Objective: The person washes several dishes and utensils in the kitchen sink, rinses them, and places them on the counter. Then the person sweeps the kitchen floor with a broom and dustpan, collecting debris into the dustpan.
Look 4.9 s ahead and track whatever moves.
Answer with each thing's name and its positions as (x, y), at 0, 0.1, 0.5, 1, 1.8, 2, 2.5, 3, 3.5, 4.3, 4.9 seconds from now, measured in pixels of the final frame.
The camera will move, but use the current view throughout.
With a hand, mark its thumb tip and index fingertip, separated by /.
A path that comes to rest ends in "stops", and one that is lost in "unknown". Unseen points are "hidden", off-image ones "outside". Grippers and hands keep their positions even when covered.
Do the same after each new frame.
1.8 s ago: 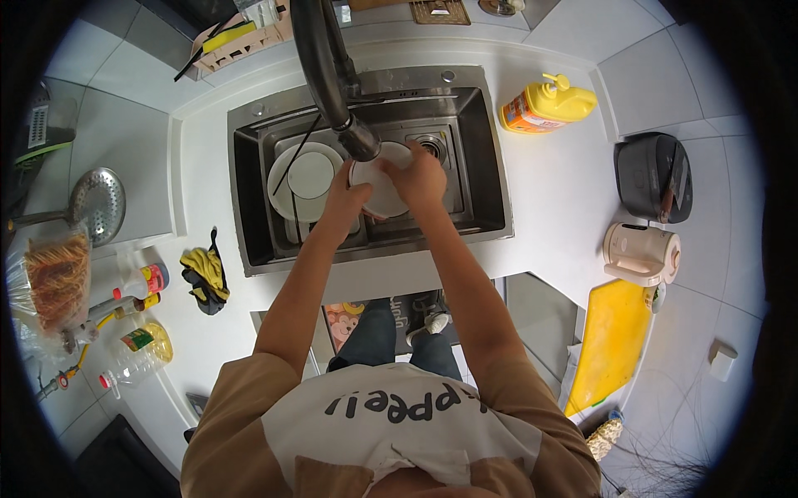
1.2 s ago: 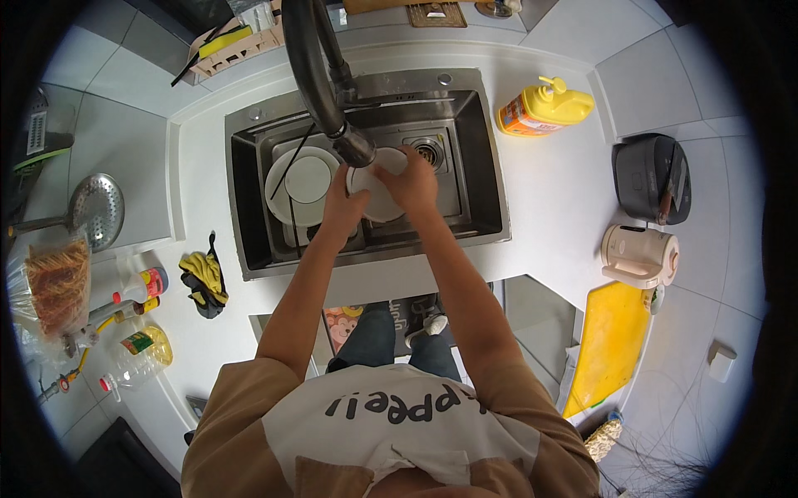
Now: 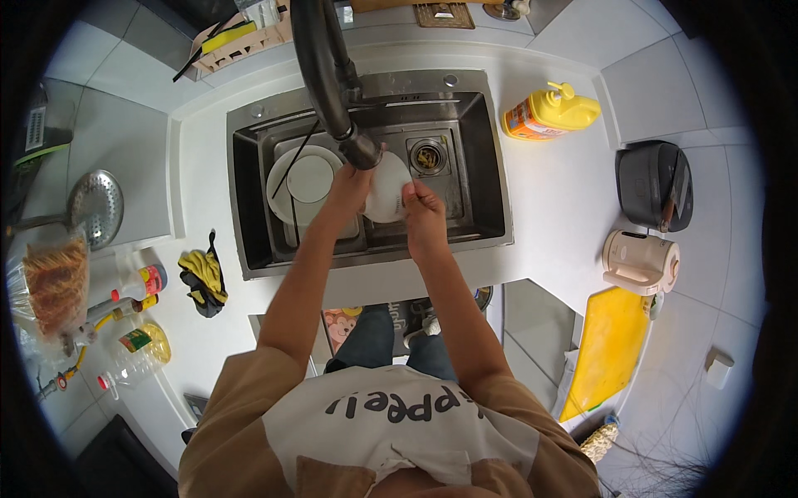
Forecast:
small white bowl: (387, 188) (393, 188) (385, 195) (369, 185) (276, 230) (291, 223) (202, 198) (195, 200) (202, 199) (202, 199) hidden
yellow and black cloth: (202, 278) (202, 278) (202, 278) (202, 278) (202, 278) (202, 278) (202, 278) (202, 278) (200, 266) (525, 389) (608, 420)
dark faucet lever: hidden hidden hidden hidden (362, 86) (367, 88) (379, 91) (379, 91) (379, 91) (379, 91) hidden
left hand: (389, 176)/(378, 147) (391, 176)/(380, 144) (381, 161)/(377, 165) (359, 185)/(358, 165) (259, 226)/(269, 220) (259, 217)/(275, 213) (226, 205)/(222, 195) (216, 205)/(211, 195) (215, 264)/(195, 256) (482, 370)/(495, 360) (611, 419)/(620, 414)
right hand: (409, 185)/(398, 182) (418, 182)/(406, 179) (405, 188)/(392, 182) (397, 152)/(386, 153) (398, 62)/(374, 77) (403, 82)/(388, 85) (456, 206)/(444, 196) (476, 261)/(467, 249) (475, 232)/(480, 211) (505, 402)/(515, 393) (490, 443)/(496, 438)

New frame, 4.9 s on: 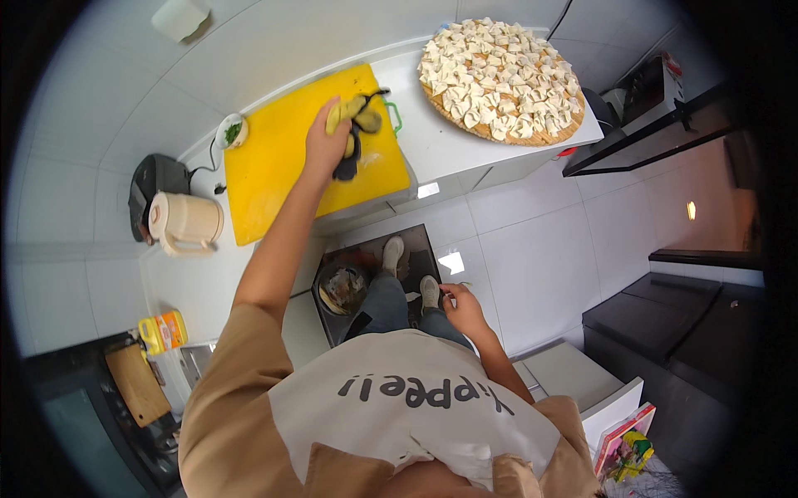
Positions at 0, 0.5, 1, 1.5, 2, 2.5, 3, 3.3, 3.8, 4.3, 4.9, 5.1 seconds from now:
yellow and black cloth: (353, 127) (367, 82) (398, 67) (404, 106) (451, 164) (409, 115) (431, 154) (467, 180) (413, 113) (435, 172) (277, 248) (278, 244)
yellow cutting board: (305, 152) (305, 152) (305, 152) (305, 152) (305, 152) (320, 153) (316, 154) (312, 157) (320, 143) (318, 140) (300, 150) (303, 163)
left hand: (349, 121)/(343, 104) (377, 111)/(380, 100) (399, 76)/(397, 65) (417, 136)/(422, 128) (433, 178)/(441, 168) (404, 118)/(406, 100) (426, 170)/(421, 149) (457, 180)/(452, 166) (424, 133)/(421, 115) (418, 203)/(432, 184) (267, 242)/(283, 245) (269, 240)/(283, 242)
right hand: (446, 298)/(442, 286) (441, 255)/(442, 244) (432, 248)/(434, 237) (427, 238)/(433, 225) (397, 216)/(399, 197) (385, 223)/(393, 195) (378, 227)/(386, 208) (383, 227)/(387, 220) (383, 226)/(391, 218) (374, 228)/(379, 214) (394, 158)/(404, 154) (392, 138)/(400, 140)

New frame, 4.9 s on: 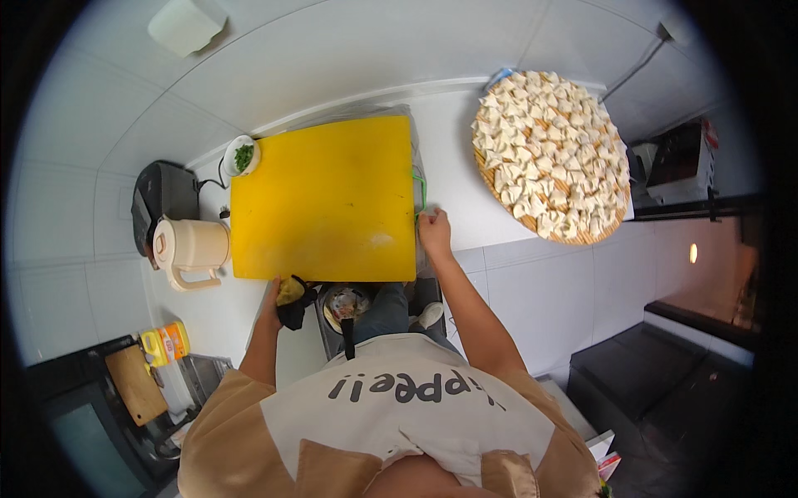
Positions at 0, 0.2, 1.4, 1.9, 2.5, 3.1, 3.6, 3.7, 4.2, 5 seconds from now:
yellow and black cloth: (294, 299) (296, 291) (347, 278) (368, 275) (262, 235) (324, 299) (467, 328) (442, 322) (447, 305) (480, 246)
yellow cutting board: (327, 202) (326, 205) (349, 190) (359, 190) stops
small bowl of chopped greens: (242, 157) (241, 157) (264, 150) (280, 143) (272, 144) stops
left hand: (280, 278)/(295, 279) (281, 272)/(295, 273) (327, 267)/(336, 268) (343, 264)/(350, 266) (249, 229)/(246, 222) (309, 282)/(308, 278) (466, 317)/(472, 307) (449, 318)/(455, 309) (459, 298)/(459, 291) (485, 255)/(488, 232)
right hand: (425, 213)/(435, 208) (425, 188)/(433, 190) (460, 159)/(469, 155) (471, 157)/(484, 155) (455, 272)/(462, 257) (449, 276)/(449, 270) (478, 366)/(480, 360) (471, 379)/(473, 374) (447, 401)/(445, 394) (497, 333)/(498, 327)

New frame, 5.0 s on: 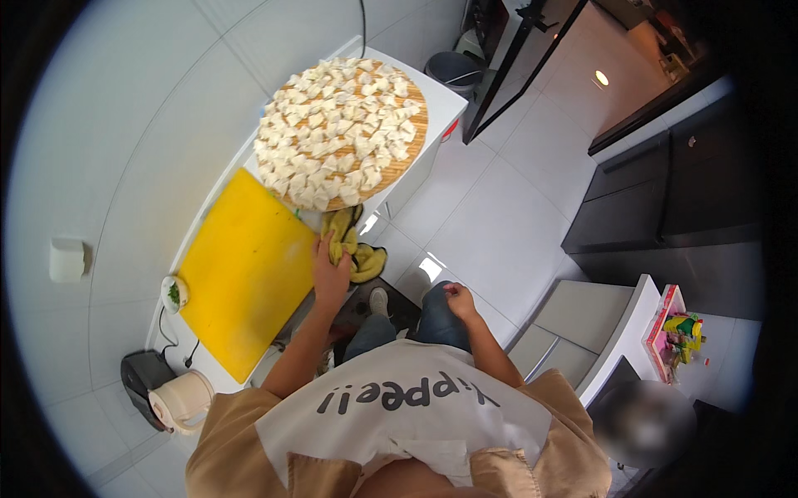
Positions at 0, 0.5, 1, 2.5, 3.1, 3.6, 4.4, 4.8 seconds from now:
yellow and black cloth: (352, 247) (460, 183) (437, 147) (269, 400) (248, 428) (223, 433) stops
left hand: (345, 253)/(333, 234) (459, 174)/(467, 154) (454, 155)/(459, 142) (270, 426)/(258, 428) (238, 447)/(231, 449) (302, 478)/(298, 477) (307, 470)/(298, 467) (311, 465)/(306, 462)
right hand: (448, 294)/(446, 288) (505, 248)/(501, 246) (527, 250)/(523, 247) (374, 333)/(368, 338) (288, 404)/(284, 411) (258, 433)/(247, 436) stops

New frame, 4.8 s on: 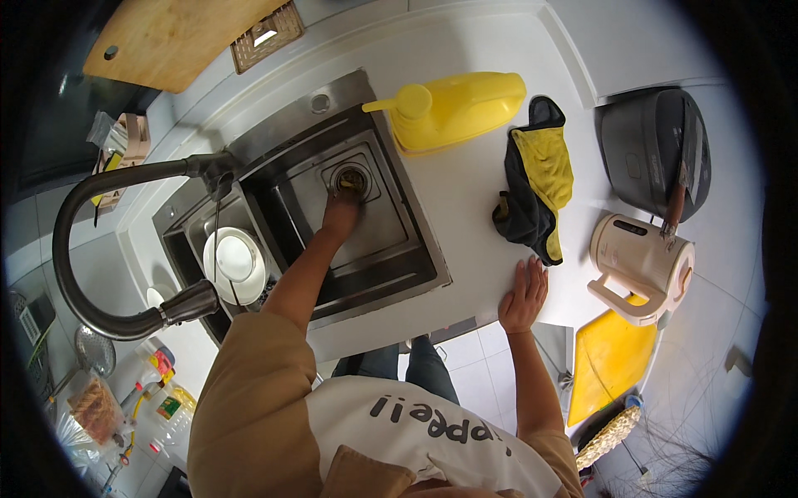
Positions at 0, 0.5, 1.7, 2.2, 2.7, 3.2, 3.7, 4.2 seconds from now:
metal sink strainer basket: (352, 182) (346, 183) (467, 311) (442, 291) (445, 300) (487, 393) (473, 408) (339, 206)
left hand: (351, 209)/(355, 196) (342, 206)/(349, 195) (461, 305)/(461, 305) (446, 278)/(444, 276) (442, 290)/(441, 293) (474, 404)/(482, 406) (456, 423)/(459, 424) (340, 219)/(337, 216)
right hand: (517, 289)/(523, 262) (518, 289)/(523, 262) (476, 401)/(481, 392) (475, 392)/(478, 383) (471, 395)/(473, 389) (487, 405)/(497, 387) (498, 435)/(505, 423) (448, 387)/(448, 372)

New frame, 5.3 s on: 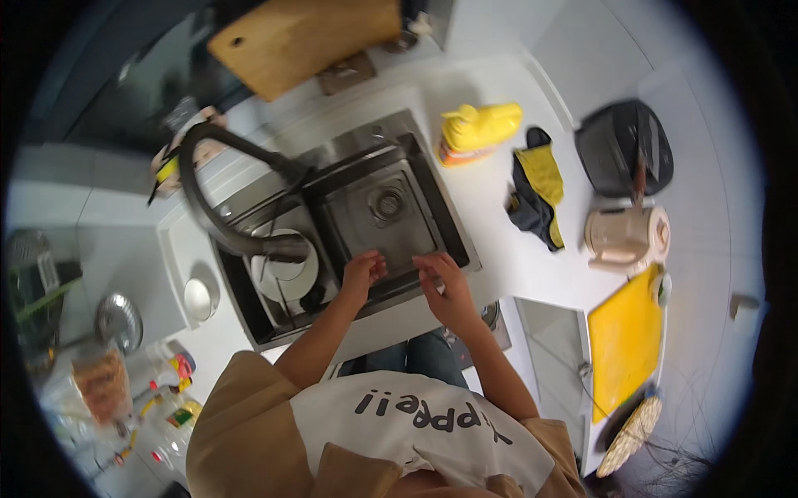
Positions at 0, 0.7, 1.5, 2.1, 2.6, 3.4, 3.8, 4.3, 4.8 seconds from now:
black chopsticks: (267, 255) (267, 255) (267, 240) (276, 273) (295, 269) (296, 284) (277, 279) (259, 284) (283, 281)
dark faucet lever: (303, 176) (320, 170) (289, 183) (289, 183) (289, 183) (289, 183) hidden hidden hidden
left hand: (373, 257)/(377, 253) (310, 263)/(320, 249) (276, 255)/(268, 247) (283, 274)/(277, 266) (292, 251)/(299, 246) (303, 296)/(316, 306) (295, 301)/(304, 294) (280, 304)/(290, 298) (278, 295)/(280, 290)
right hand: (425, 276)/(419, 262) (330, 185)/(318, 167) (242, 231)/(236, 223) (318, 260)/(317, 263) (310, 279)/(312, 284) (284, 238)/(284, 243) (270, 263)/(266, 257) (253, 285)/(251, 280) (300, 248)/(302, 246)

